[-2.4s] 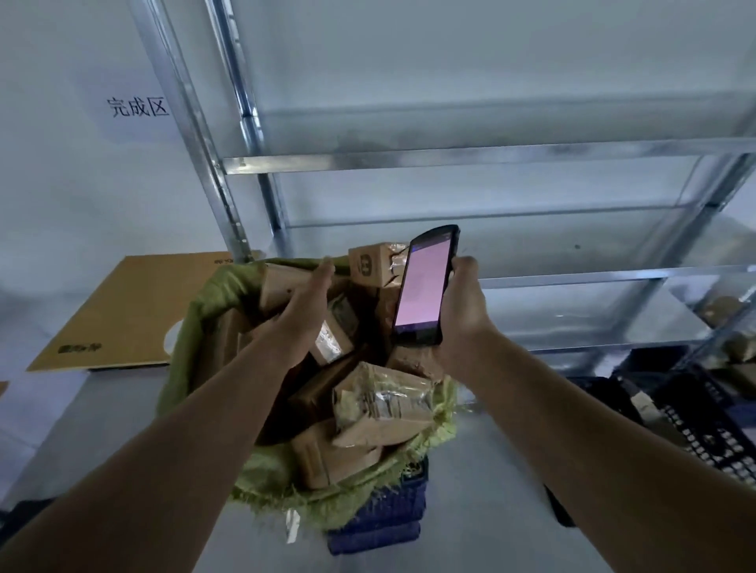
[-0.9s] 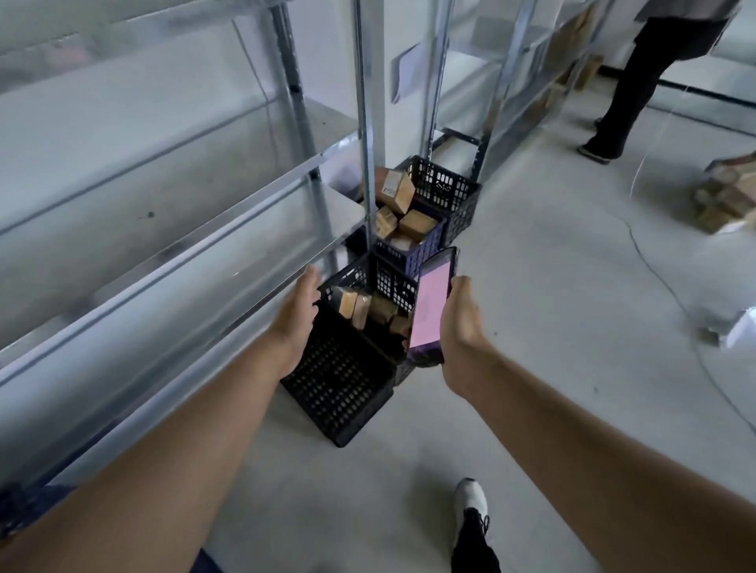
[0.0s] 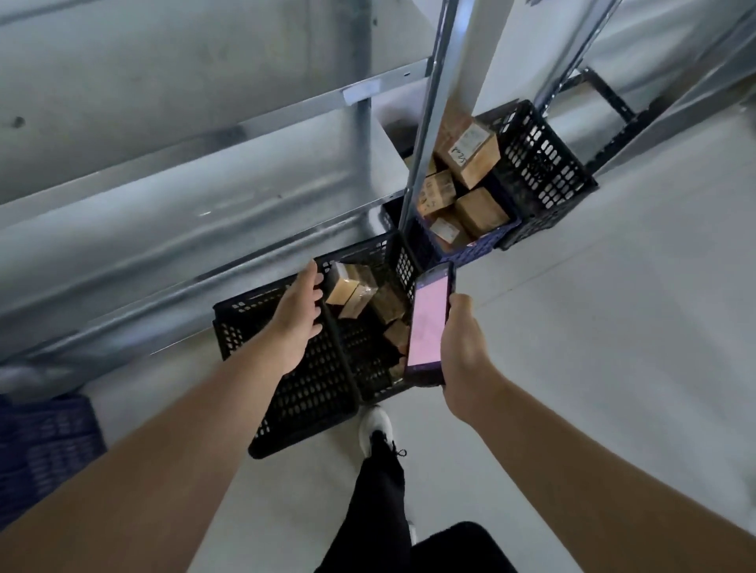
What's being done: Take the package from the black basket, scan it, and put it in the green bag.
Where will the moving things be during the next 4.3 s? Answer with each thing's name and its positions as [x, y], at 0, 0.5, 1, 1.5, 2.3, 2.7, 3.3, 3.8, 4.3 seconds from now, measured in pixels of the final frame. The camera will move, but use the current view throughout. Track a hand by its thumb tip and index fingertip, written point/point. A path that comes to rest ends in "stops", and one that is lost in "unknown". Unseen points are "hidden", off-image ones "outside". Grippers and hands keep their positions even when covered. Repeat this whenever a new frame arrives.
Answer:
handheld scanner with pink screen: [429, 324] [416, 289] [401, 295] [407, 315] [411, 321] [414, 312] [415, 305] [483, 297] outside
small tan box with white label: [343, 284] [343, 284] [343, 284] [347, 291] [357, 306] [355, 303] [355, 306] [365, 282] [398, 58]
left hand: [312, 263]/[325, 277] [358, 262]/[357, 277] [360, 274]/[350, 283] [357, 296]/[336, 291] [355, 294]/[360, 298] [373, 306]/[346, 307] [342, 301]/[338, 301] [381, 338]/[342, 282] unknown
right hand: [456, 308]/[423, 316] [427, 273]/[406, 287] [408, 284]/[396, 290] [411, 303]/[399, 311] [414, 308]/[403, 313] [421, 299]/[409, 305] [427, 293]/[408, 302] [524, 264]/[466, 272] unknown

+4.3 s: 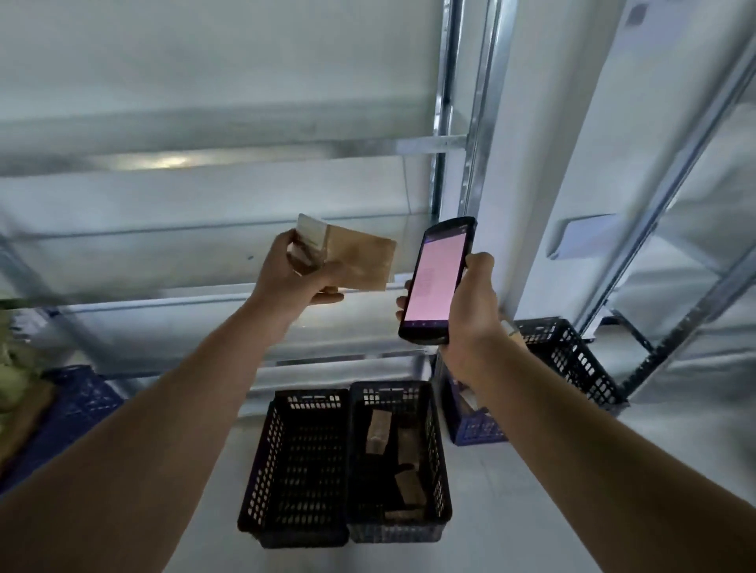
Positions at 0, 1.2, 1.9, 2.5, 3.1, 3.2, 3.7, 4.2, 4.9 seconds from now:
handheld scanner with pink screen: [436, 280] [259, 244] [252, 248] outside outside outside outside outside outside
small tan box with white label: [346, 255] [204, 96] [172, 108] outside outside outside outside outside outside
left hand: [344, 270]/[318, 241] [144, 161]/[113, 3] [128, 178]/[85, 54] outside outside outside outside outside outside
right hand: [470, 260]/[428, 269] [259, 136]/[203, 220] [273, 144]/[196, 211] outside outside outside outside outside outside

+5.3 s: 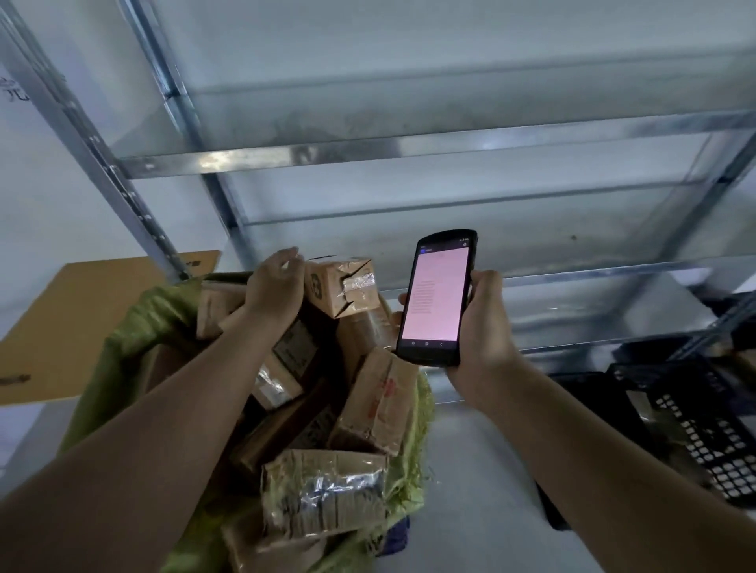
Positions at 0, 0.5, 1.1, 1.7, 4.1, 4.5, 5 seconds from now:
handheld scanner with pink screen: [437, 297] [718, 377] outside outside [724, 431] [746, 429] outside
taped brown box with white label: [644, 412] [644, 412] [644, 412] [644, 412] [653, 416] [670, 409] [734, 391]
left hand: [298, 254]/[300, 249] [551, 302]/[524, 292] outside outside [647, 403]/[650, 411] [658, 395]/[667, 407] [731, 374]/[732, 393]
right hand: [470, 279]/[427, 285] outside/[692, 354] outside outside [733, 424]/[718, 430] outside/[736, 422] outside

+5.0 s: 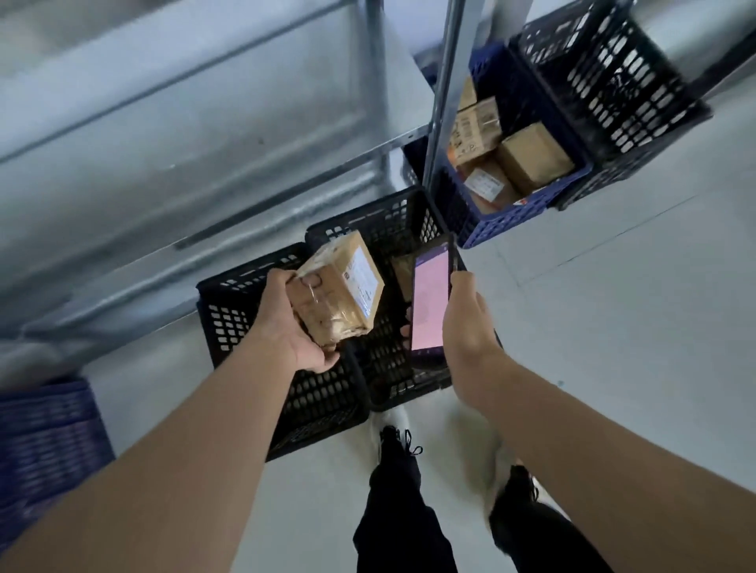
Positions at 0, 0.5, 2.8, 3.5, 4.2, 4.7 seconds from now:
handheld scanner with pink screen: [431, 300] [700, 369] hidden hidden hidden hidden
taped brown box with white label: [335, 289] [253, 352] hidden hidden hidden hidden
left hand: [303, 271]/[331, 294] [116, 410]/[235, 347] unknown
right hand: [456, 285]/[420, 294] outside/[630, 272] unknown

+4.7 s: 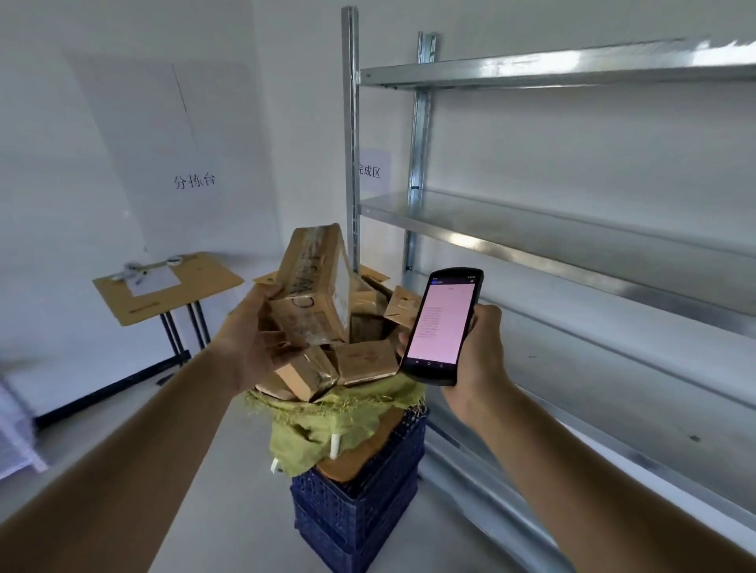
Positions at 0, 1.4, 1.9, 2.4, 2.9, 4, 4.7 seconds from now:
handheld scanner with pink screen: [442, 326] [356, 267] [351, 270] [339, 273] [324, 272] [226, 402] outside
taped brown box with white label: [312, 285] [317, 267] [323, 277] [327, 277] [321, 272] [321, 272] hidden
left hand: [285, 290]/[297, 307] [299, 254]/[302, 262] [300, 253]/[302, 262] [315, 272]/[317, 261] [312, 246]/[325, 244] [249, 316]/[265, 333] outside
right hand: [469, 311]/[430, 314] [365, 256]/[359, 262] [360, 261]/[358, 266] [348, 264]/[346, 271] [335, 261]/[334, 266] [220, 403]/[244, 399] outside

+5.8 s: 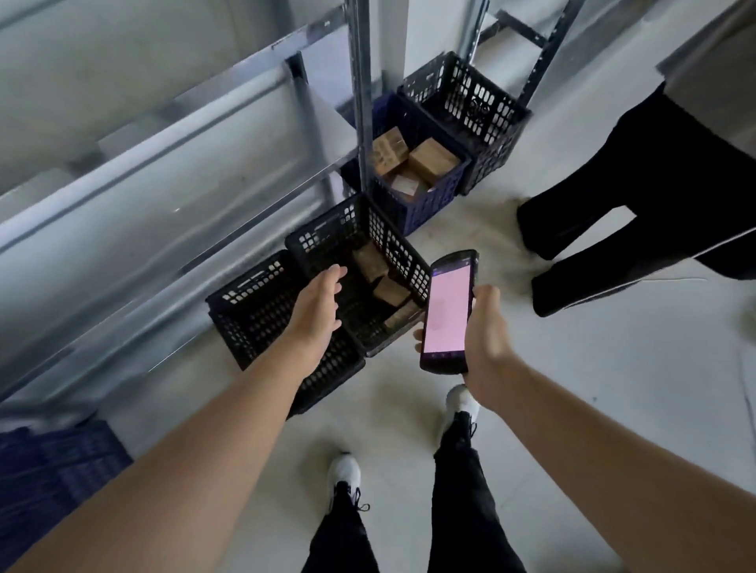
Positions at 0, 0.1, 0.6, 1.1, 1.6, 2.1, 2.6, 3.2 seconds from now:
handheld scanner with pink screen: [449, 311] [455, 291] [452, 267] [434, 260] [427, 266] [431, 271] [423, 222] [445, 128]
narrow plain brown box: [402, 315] [402, 315] [402, 315] [407, 307] [404, 309] [382, 274] [387, 239] [383, 142]
left hand: [333, 267]/[345, 266] [355, 259]/[364, 258] [389, 266]/[389, 266] [402, 310]/[399, 303] [407, 316]/[395, 310] [375, 268]/[391, 278] [384, 228]/[388, 247] [393, 131]/[385, 157]
right hand: [469, 297]/[429, 312] [474, 276]/[441, 292] [462, 257]/[446, 270] [442, 251]/[430, 260] [434, 257]/[420, 267] [439, 262]/[421, 271] [434, 210]/[412, 228] [467, 104]/[425, 134]

